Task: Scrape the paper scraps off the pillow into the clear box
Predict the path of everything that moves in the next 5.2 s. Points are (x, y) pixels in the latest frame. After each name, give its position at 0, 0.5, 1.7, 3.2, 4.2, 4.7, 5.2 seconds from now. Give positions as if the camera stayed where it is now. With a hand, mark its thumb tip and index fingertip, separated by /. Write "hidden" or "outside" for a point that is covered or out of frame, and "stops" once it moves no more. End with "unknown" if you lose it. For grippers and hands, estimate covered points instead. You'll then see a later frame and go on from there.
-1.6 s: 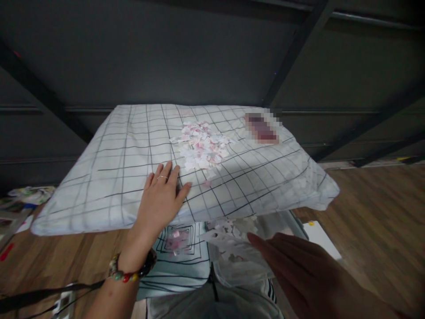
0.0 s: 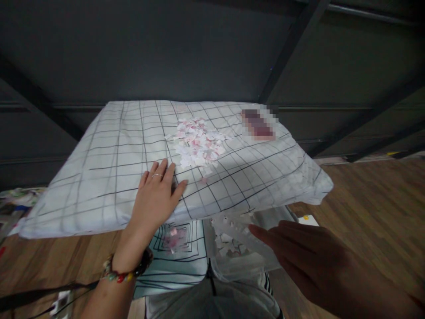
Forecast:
white slotted plastic scraper: (247, 237) (283, 152) (250, 168) (241, 166) (241, 161) (239, 167) (238, 168)
right hand: (288, 248)/(250, 233) (313, 151)/(303, 144) (281, 165)/(263, 167) (281, 163)/(262, 162) (280, 162)/(262, 160) (280, 165)/(261, 164) (282, 167)/(262, 167)

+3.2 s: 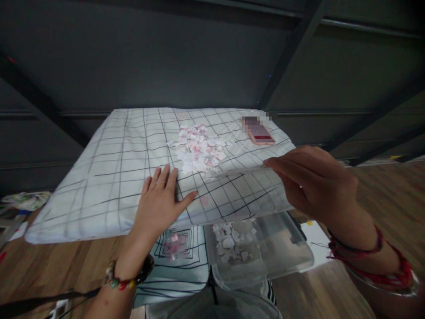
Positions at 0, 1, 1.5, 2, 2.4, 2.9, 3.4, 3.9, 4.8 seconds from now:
white slotted plastic scraper: (240, 173) (241, 167) (238, 174) (238, 175) (238, 180) (245, 172) (240, 182) (238, 198) (236, 169)
left hand: (194, 192)/(175, 170) (190, 192)/(175, 171) (190, 190)/(175, 171) (189, 191)/(175, 172) (189, 190)/(176, 171) (189, 190)/(175, 172) (189, 189)/(176, 171) (187, 190)/(176, 172) (177, 182)/(164, 167)
right hand: (280, 170)/(261, 169) (279, 168)/(261, 167) (278, 171)/(260, 171) (281, 173)/(261, 174) (284, 175)/(263, 178) (287, 171)/(268, 171) (285, 179)/(264, 182) (282, 198)/(260, 197) (275, 168)/(257, 166)

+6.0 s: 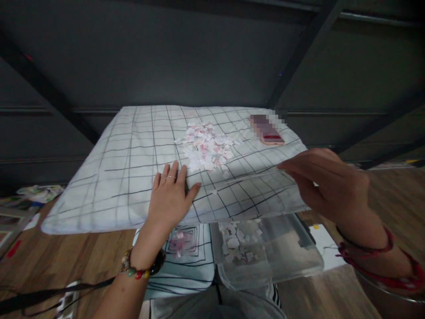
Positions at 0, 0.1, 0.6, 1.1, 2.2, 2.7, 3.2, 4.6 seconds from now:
white slotted plastic scraper: (251, 177) (252, 172) (260, 166) (242, 179) (277, 181) (265, 165) (274, 198) (219, 160)
right hand: (288, 169)/(275, 171) (292, 167)/(277, 168) (299, 166)/(282, 164) (282, 175)/(266, 176) (318, 172)/(300, 171) (299, 159)/(282, 157) (317, 185)/(300, 186) (256, 155)/(235, 158)

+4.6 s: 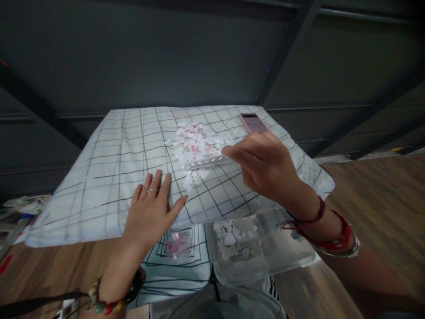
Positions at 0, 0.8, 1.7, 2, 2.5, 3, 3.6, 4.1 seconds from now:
white slotted plastic scraper: (207, 161) (223, 176) (231, 184) (228, 204) (244, 217) (221, 179) (207, 169) (224, 170)
small clump of white paper scraps: (192, 180) (192, 202) stops
right hand: (242, 155)/(222, 158) (264, 166)/(245, 171) (271, 173)/(254, 178) (270, 190)/(251, 195) (292, 218)/(273, 216) (259, 172)/(241, 172) (246, 165)/(226, 167) (265, 165)/(247, 164)

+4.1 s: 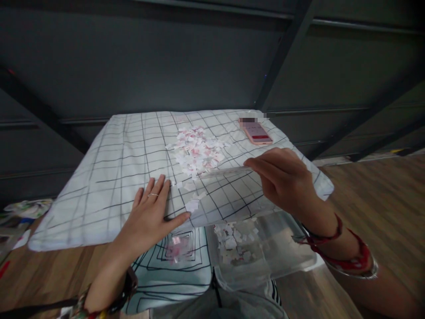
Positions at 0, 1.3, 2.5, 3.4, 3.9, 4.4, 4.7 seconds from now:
white slotted plastic scraper: (224, 174) (221, 194) (223, 182) (230, 177) (232, 177) (230, 179) (230, 174)
right hand: (264, 168)/(246, 167) (259, 182)/(241, 188) (265, 172)/(244, 175) (274, 168)/(252, 170) (276, 168)/(254, 170) (274, 169)/(252, 173) (270, 167)/(249, 167)

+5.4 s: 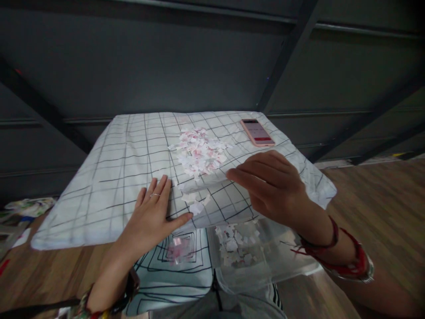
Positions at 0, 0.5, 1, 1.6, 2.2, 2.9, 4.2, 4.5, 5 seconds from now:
white slotted plastic scraper: (207, 182) (208, 184) (215, 174) (215, 176) (218, 168) (211, 174) (215, 192) (215, 193) (229, 187)
small clump of white paper scraps: (196, 206) (196, 206) (196, 206) (196, 206) (196, 206) (196, 206) (196, 209) (197, 210) (205, 209)
right hand: (243, 175)/(225, 178) (245, 177)/(227, 180) (254, 167)/(233, 168) (255, 167)/(234, 168) (255, 164)/(235, 165) (247, 166)/(226, 169) (250, 170)/(233, 177) (247, 170)/(231, 177) (258, 164)/(243, 174)

